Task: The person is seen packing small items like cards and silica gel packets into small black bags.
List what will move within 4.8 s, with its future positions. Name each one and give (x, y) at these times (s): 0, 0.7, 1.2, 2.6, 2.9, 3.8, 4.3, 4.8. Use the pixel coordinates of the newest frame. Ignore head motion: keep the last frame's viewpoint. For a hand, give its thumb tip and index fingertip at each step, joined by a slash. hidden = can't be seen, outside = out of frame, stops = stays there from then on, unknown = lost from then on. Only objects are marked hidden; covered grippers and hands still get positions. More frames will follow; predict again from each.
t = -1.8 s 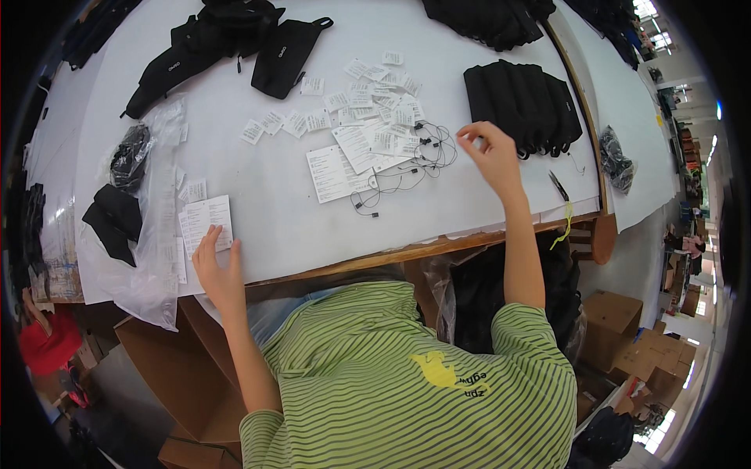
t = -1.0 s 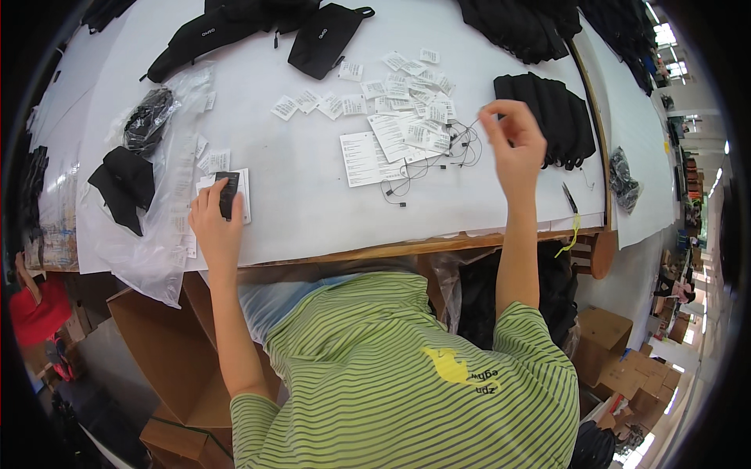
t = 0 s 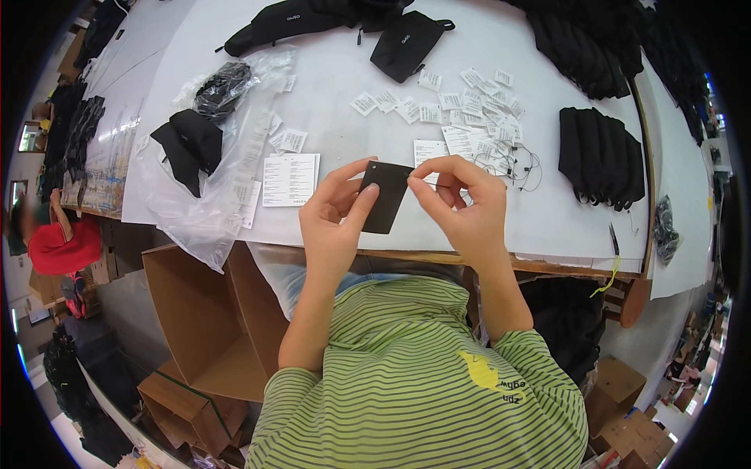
black hang tag with white card: (384, 197) (404, 203) (451, 172) (430, 144) (432, 145) (445, 163) (444, 167) (443, 170)
black tag string: (420, 179) (402, 166) (434, 130) (422, 120) (425, 125) (447, 136) (446, 138) (433, 144)
black zippered pouch: outside outside outside (428, 83) (429, 84) (433, 88) stops
left hand: (375, 189)/(371, 160) (393, 185)/(394, 166) (426, 130)/(423, 129) (416, 124)/(418, 114) (419, 129)/(418, 124) (439, 135)/(436, 135) (444, 141)/(437, 142) (436, 150)/(427, 153)
right hand: (415, 186)/(419, 177) (408, 165)/(408, 168) (445, 129)/(448, 144) (432, 133)/(429, 125) (433, 137)/(431, 127) (456, 124)/(457, 127) (452, 126)/(449, 137) (439, 135)/(450, 146)

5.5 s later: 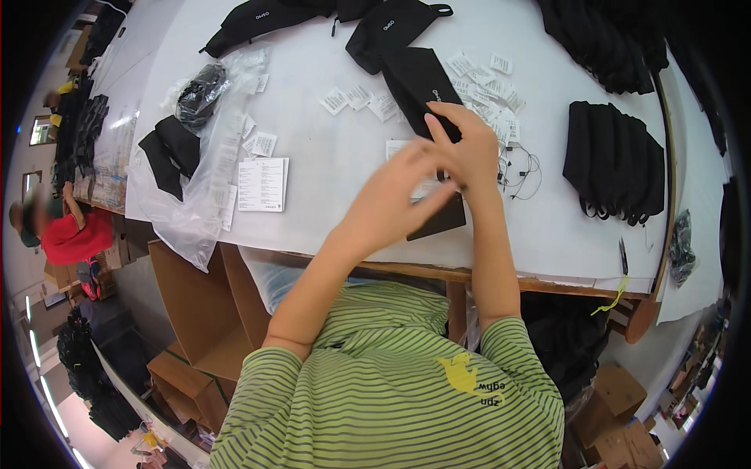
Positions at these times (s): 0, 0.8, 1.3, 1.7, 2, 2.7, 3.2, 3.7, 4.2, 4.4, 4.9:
black hang tag with white card: (440, 218) (433, 215) (426, 177) (482, 126) (501, 63) (403, 89) (423, 70) hidden hidden hidden hidden
black tag string: (452, 184) hidden hidden (429, 132) (431, 105) (404, 121) (420, 115) hidden hidden hidden hidden
black zippered pouch: (422, 91) (380, 166) (340, 146) (339, 156) (339, 158) (347, 156) (353, 160) (354, 163) (351, 167) (346, 158) (303, 127)
white silica gel packet: (334, 101) (334, 101) (334, 101) (334, 101) (334, 101) (334, 101) (334, 101) (334, 101) (335, 96) (328, 80) hidden
left hand: (450, 209)/(457, 196) (366, 187)/(366, 173) (335, 174)/(327, 140) (336, 172)/(327, 146) (335, 175)/(326, 157) (346, 177)/(337, 162) (352, 183)/(339, 173) (354, 181)/(344, 160) (338, 95)/(324, 85) (326, 82)/(313, 78) (289, 150)/(280, 127)
right hand: (428, 124)/(436, 107) (408, 155)/(401, 157) (415, 178)/(415, 146) (486, 119)/(478, 104) (508, 57)/(500, 49) (411, 70)/(386, 87) (428, 49)/(416, 67) (353, 177)/(369, 166) (373, 174)/(377, 160) (374, 163)/(377, 152) (340, 150)/(346, 133)

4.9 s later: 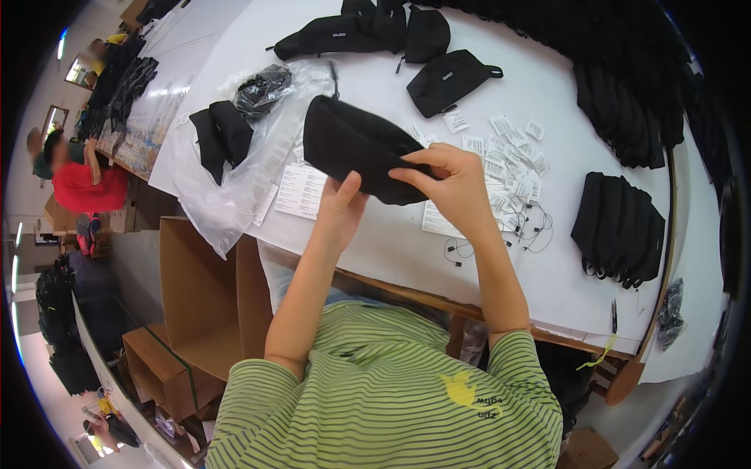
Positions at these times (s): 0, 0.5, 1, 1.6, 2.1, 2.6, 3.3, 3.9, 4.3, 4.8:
black zippered pouch: (366, 149) (347, 133) (329, 134) (406, 182) (370, 166) (327, 157) (364, 147) (642, 211) (664, 236) (657, 246)
left hand: (349, 166)/(341, 143) (341, 137)/(329, 121) (323, 139)/(307, 120) (411, 190)/(403, 162) (357, 154)/(372, 147) (304, 146)/(320, 136) (316, 147)/(296, 116) (306, 188)/(283, 161) (302, 189)/(275, 164) (284, 175)/(270, 169)
right hand: (398, 177)/(404, 164) (446, 129)/(424, 136) (406, 179)/(408, 152) (447, 131)/(431, 116) (403, 178)/(410, 173) (385, 203)/(384, 187) (424, 158)/(425, 144) (655, 226)/(661, 223) (671, 263)/(669, 263) (608, 217)/(611, 212)

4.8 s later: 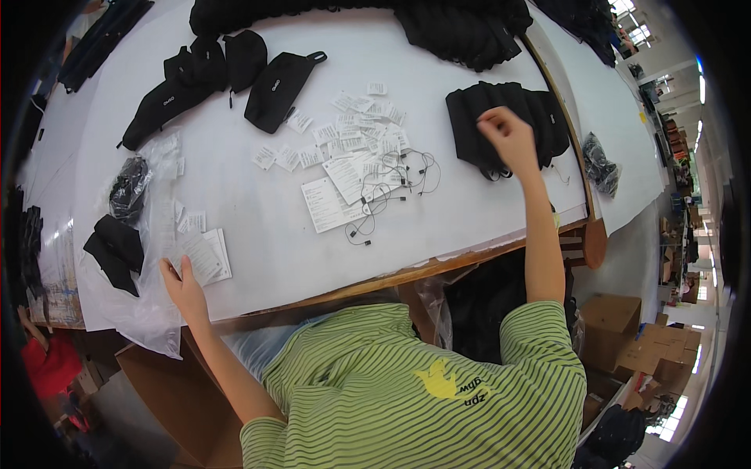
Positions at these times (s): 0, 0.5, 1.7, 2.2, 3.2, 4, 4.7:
black hang tag with white card: (199, 258) (181, 278) (218, 256) (245, 264) (352, 77) (355, 71) (340, 86)
black tag string: (427, 171) (423, 178) (234, 217) (245, 224) (367, 60) (366, 54) (317, 117)
black zippered pouch: (194, 66) (194, 66) (194, 66) (194, 66) (197, 75) (253, 126) (248, 121)
black zippered pouch: hidden hidden hidden hidden hidden (313, 83) (294, 88)
left hand: (182, 256)/(169, 258) (203, 273)/(184, 262) (229, 245)/(220, 248) (234, 232)/(240, 231) (214, 85)/(182, 82) (228, 105)/(238, 93) (297, 157)/(287, 158)
right hand: (483, 126)/(484, 120) (433, 191)/(435, 184) (229, 227)/(230, 218) (249, 232)/(253, 225) (370, 65)/(374, 71) (371, 58)/(373, 66) (324, 112)/(328, 111)

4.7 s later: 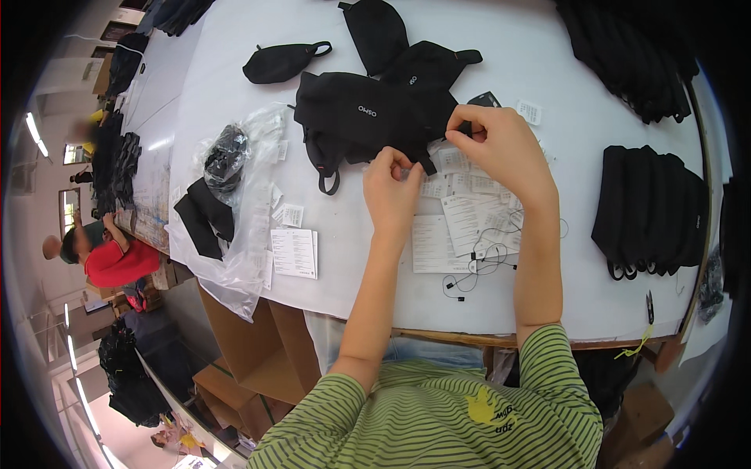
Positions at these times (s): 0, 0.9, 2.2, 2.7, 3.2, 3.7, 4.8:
black hang tag with white card: (482, 106) (417, 168) hidden hidden (430, 189) (436, 203) (428, 257)
black tag string: (447, 136) (394, 152) (391, 178) (390, 183) (454, 229) hidden hidden
black zippered pouch: (364, 115) (359, 102) (362, 116) (360, 113) (373, 117) (364, 143) (373, 229)
left hand: (418, 170)/(405, 169) (383, 156)/(379, 154) (384, 179)/(385, 185) (399, 185)/(381, 179) (452, 238)/(444, 235) (354, 183)/(342, 167) (354, 261)/(344, 258)
right hand: (456, 136)/(462, 135) (420, 160)/(421, 153) (391, 166)/(400, 172) (391, 182)/(406, 184) (406, 159)/(413, 144) (392, 157)/(383, 146) (426, 269)/(408, 209)

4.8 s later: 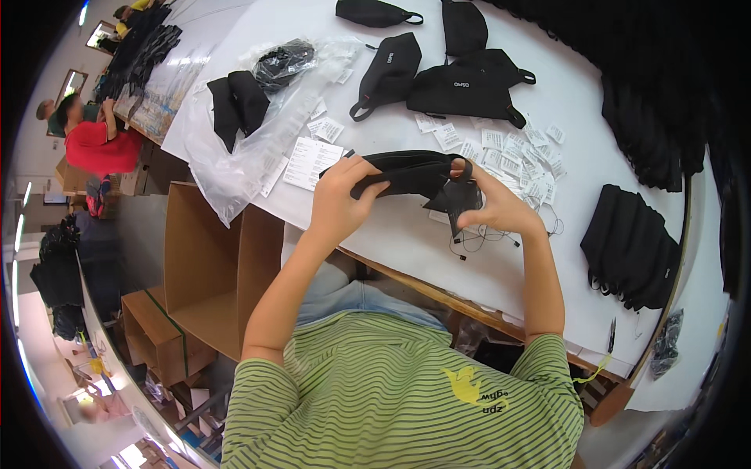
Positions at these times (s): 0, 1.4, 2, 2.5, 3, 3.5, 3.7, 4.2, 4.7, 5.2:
black hang tag with white card: (455, 202) (504, 133) (481, 138) (468, 141) (525, 131) hidden hidden hidden hidden hidden
black zippered pouch: (399, 174) (437, 184) (437, 188) (439, 196) (451, 180) (452, 172) (441, 180) (441, 181) (449, 176) (447, 184)
left hand: (382, 186)/(375, 179) (423, 211)/(420, 199) (423, 213)/(420, 201) (423, 219)/(423, 205) (437, 209)/(437, 196) (448, 179)/(448, 168) (422, 117)/(413, 109) (426, 128)/(418, 121) (434, 155)/(430, 146) (440, 148)/(434, 130)
right hand: (454, 208)/(449, 158) (513, 135)/(496, 150) (495, 139)/(471, 150) (482, 140)/(465, 168) (524, 140)/(519, 147) (472, 193)/(480, 185) (469, 202)/(478, 194) (470, 203)/(479, 196) (471, 197)/(479, 191) (466, 207)/(477, 201)

